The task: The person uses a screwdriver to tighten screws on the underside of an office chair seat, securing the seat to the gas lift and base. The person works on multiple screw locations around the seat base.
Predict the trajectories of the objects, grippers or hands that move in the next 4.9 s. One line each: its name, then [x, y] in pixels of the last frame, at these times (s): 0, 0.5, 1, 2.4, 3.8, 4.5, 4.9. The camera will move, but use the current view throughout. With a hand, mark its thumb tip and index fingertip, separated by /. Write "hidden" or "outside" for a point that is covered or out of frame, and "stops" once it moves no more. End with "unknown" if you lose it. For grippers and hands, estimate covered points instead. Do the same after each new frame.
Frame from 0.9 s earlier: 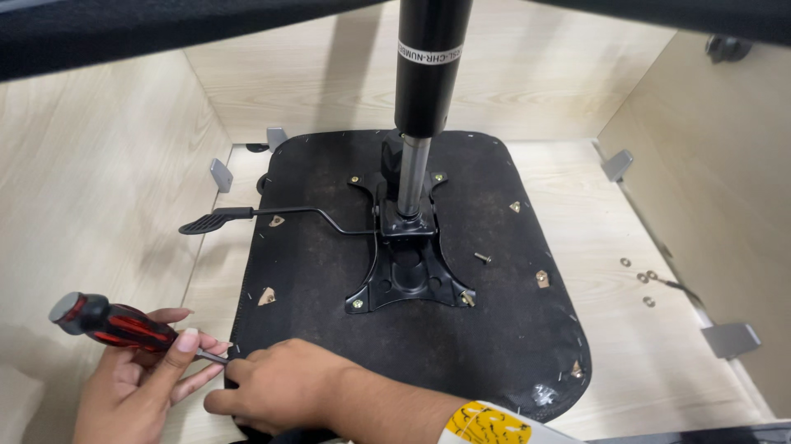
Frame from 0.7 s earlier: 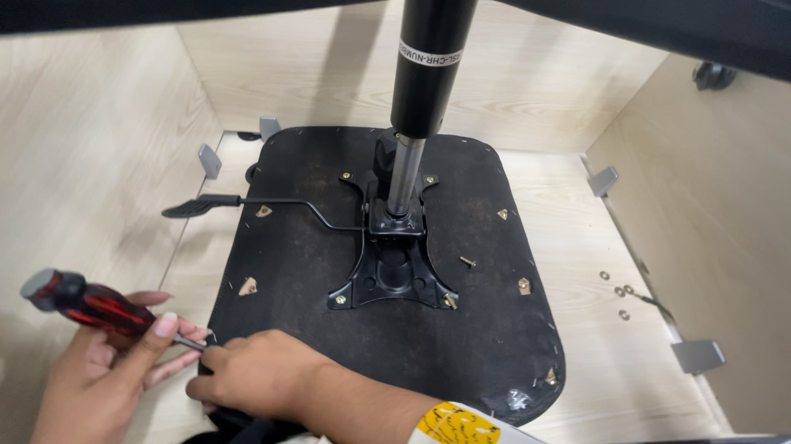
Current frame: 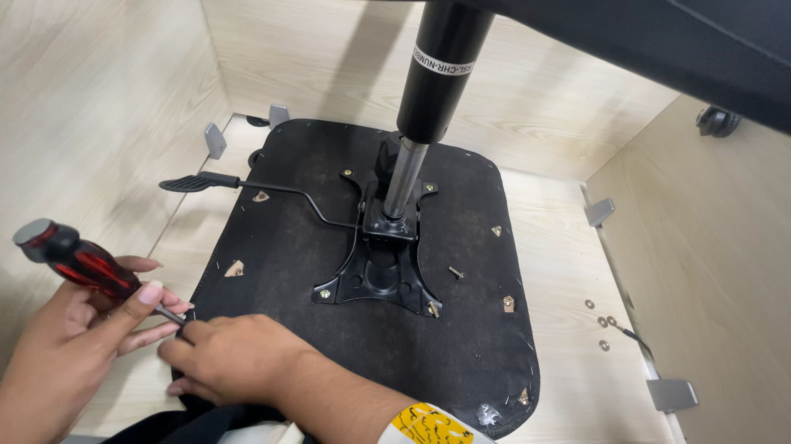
left hand: [149, 288]/[153, 272] [148, 284]/[149, 266] [150, 288]/[150, 275] [139, 289]/[136, 275] [142, 282]/[141, 269] stops
right hand: [184, 388]/[181, 365] [181, 388]/[197, 358] [197, 381]/[179, 368] [183, 387]/[185, 369] [178, 381]/[177, 365] [189, 381]/[194, 375] [190, 387]/[168, 374]

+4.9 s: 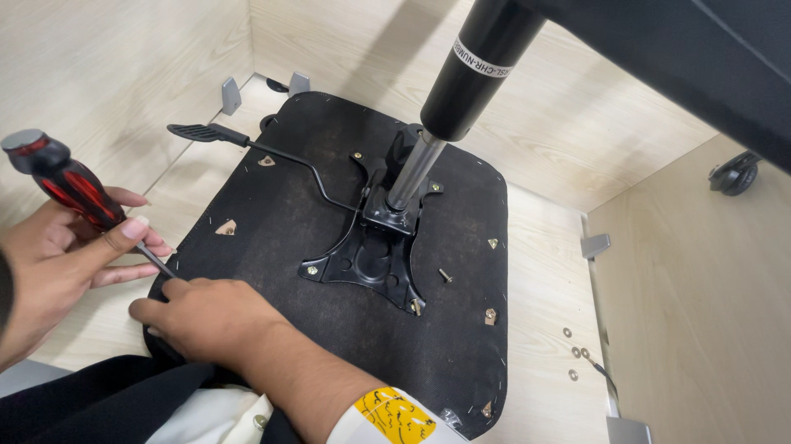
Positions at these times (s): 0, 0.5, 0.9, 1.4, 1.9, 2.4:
right hand: [164, 333]/[145, 315] [134, 335]/[157, 318] [166, 327]/[144, 318] [161, 339]/[147, 310] [158, 324]/[138, 315] [132, 337]/[159, 317]

